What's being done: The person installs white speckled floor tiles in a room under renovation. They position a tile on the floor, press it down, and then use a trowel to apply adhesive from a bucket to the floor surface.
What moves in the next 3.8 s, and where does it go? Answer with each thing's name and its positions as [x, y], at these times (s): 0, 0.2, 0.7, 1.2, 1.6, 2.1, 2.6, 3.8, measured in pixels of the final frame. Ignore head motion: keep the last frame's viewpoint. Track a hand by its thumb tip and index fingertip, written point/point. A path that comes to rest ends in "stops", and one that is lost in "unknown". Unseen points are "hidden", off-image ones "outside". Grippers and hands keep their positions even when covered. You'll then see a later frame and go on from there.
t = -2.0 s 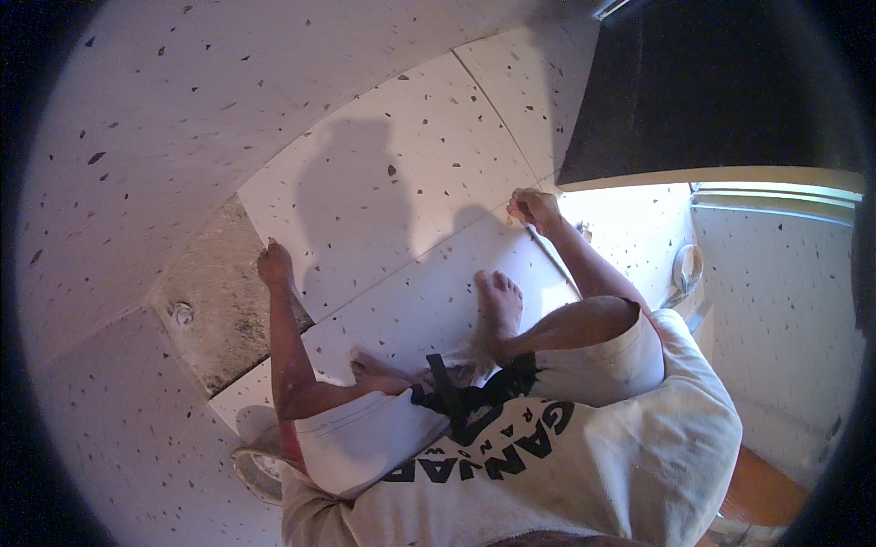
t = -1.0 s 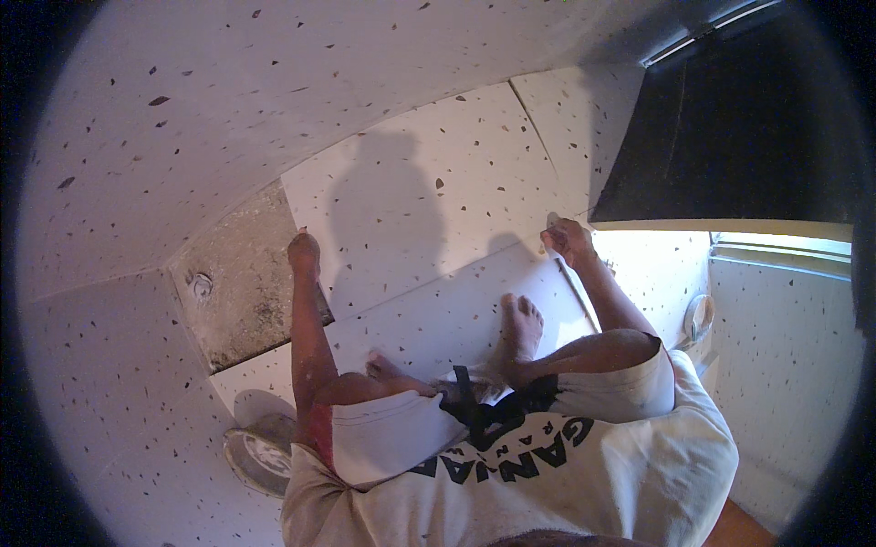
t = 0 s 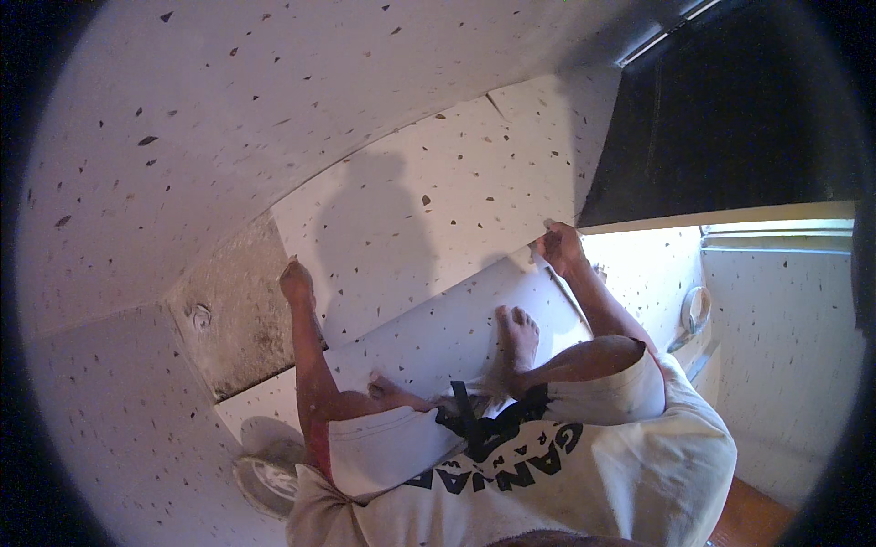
large white speckled tile: [427, 208] [425, 209] [381, 249] [304, 367] [265, 442] [234, 458] [240, 454] [90, 472]
left hand: [295, 259]/[301, 265] [297, 259]/[299, 261] [294, 254]/[300, 254] [266, 285]/[274, 289] [249, 329]/[258, 326] [231, 345]/[242, 329] [227, 337]/[230, 329] unknown
right hand: [552, 221]/[542, 220] [557, 216]/[551, 219] [575, 192]/[568, 193] [601, 175]/[594, 174] [565, 176]/[564, 178] [546, 167]/[552, 174] [553, 146]/[552, 156] [306, 235]/[305, 245]

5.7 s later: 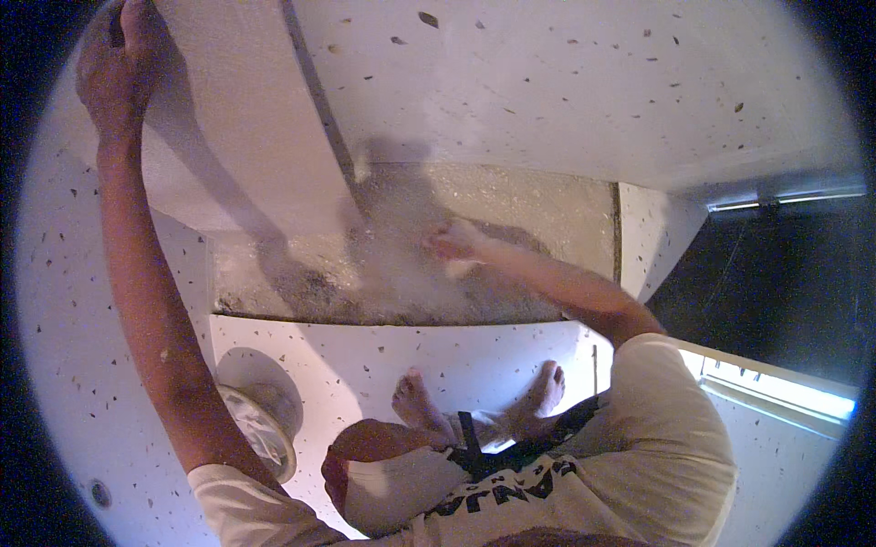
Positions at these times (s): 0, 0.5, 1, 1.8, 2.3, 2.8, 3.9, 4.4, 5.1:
large white speckled tile: hidden hidden [243, 114] [147, 148] [147, 148] [147, 148] [147, 148] [147, 148] hidden
right hand: [427, 238]/[437, 250] [545, 289]/[552, 286] [550, 284]/[554, 280] [686, 498]/[679, 508] outside outside [662, 546]/[657, 545] [662, 531]/[655, 533] [798, 394]/[794, 394]

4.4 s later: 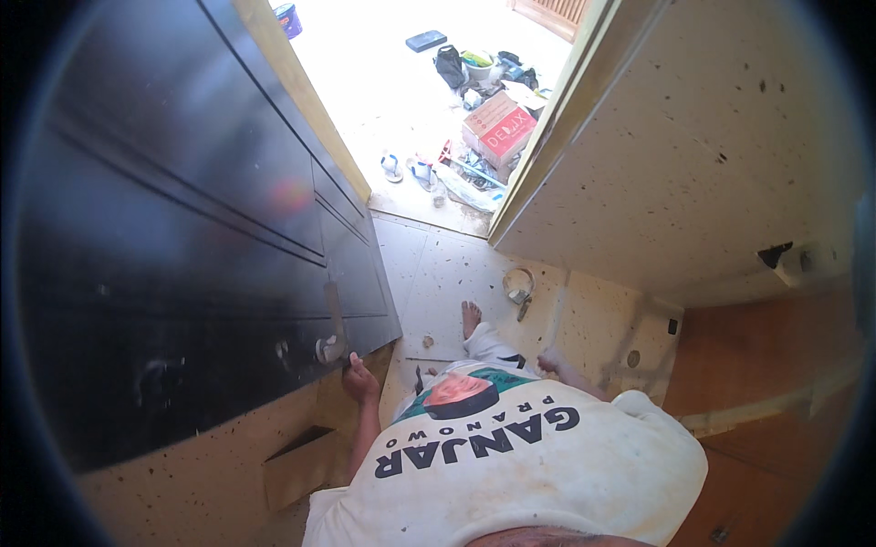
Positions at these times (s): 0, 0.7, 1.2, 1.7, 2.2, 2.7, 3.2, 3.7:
dark door with lever handle: [212, 239] [196, 272] stops
left hand: [353, 355]/[360, 362] [403, 311]/[405, 325] [368, 240]/[373, 253] [367, 162]/[369, 173] [356, 55]/[358, 64] outside outside outside
right hand: [537, 362]/[539, 365] [472, 214]/[472, 217] [495, 199]/[497, 204] [475, 179]/[476, 184] [432, 90]/[432, 94] [397, 63]/[399, 66] [392, 45]/[393, 47] [335, 29]/[337, 29]

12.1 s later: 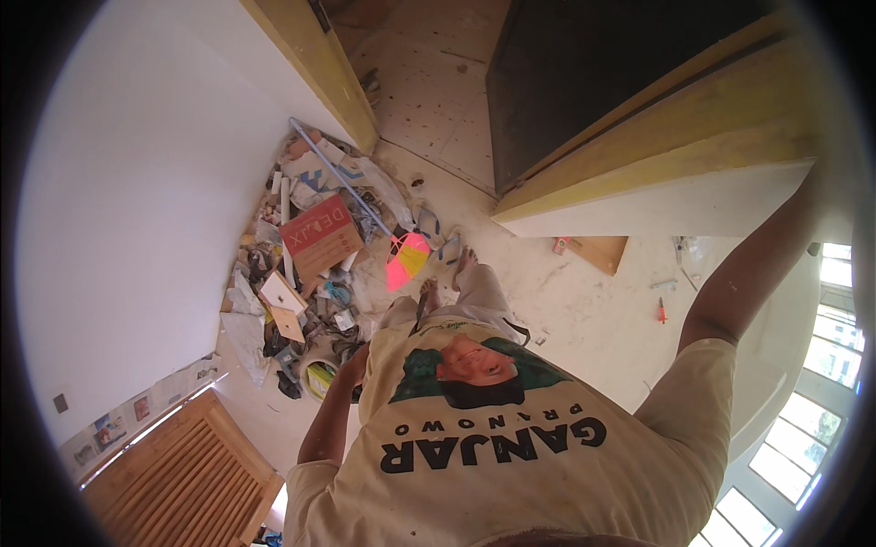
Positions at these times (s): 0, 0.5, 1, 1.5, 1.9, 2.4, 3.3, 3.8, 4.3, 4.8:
left hand: [381, 344]/[389, 339] [390, 340]/[399, 339] [405, 303]/[402, 313] [423, 315]/[413, 315] [420, 285]/[409, 285] [419, 263]/[411, 273] [403, 176]/[390, 185] [406, 171]/[405, 177] [407, 170]/[413, 165] [398, 170]/[408, 163]

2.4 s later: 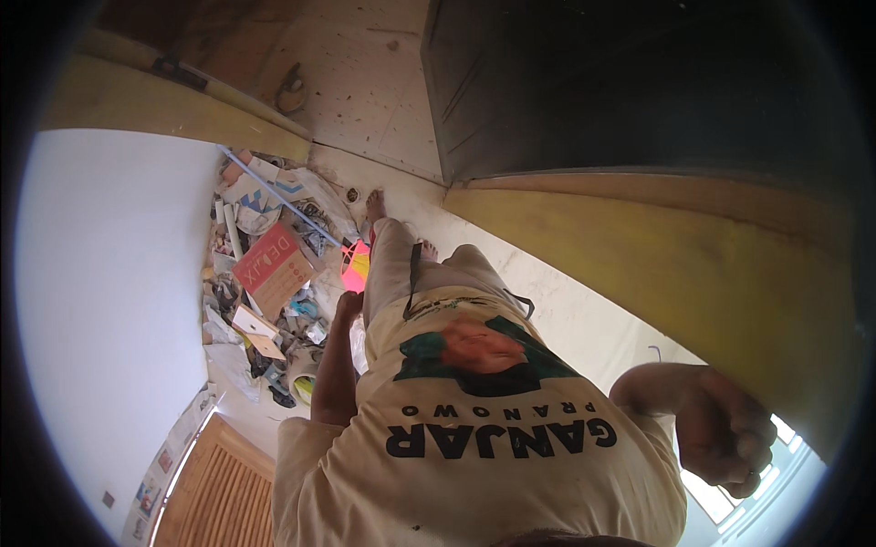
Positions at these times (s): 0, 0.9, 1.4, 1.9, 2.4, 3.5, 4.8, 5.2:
left hand: [367, 294]/[361, 303] [333, 206]/[323, 215] [335, 203]/[335, 206] [335, 199]/[341, 192] [327, 200]/[337, 189] [341, 193]/[336, 196] [343, 188]/[341, 187] [356, 193]/[357, 184]

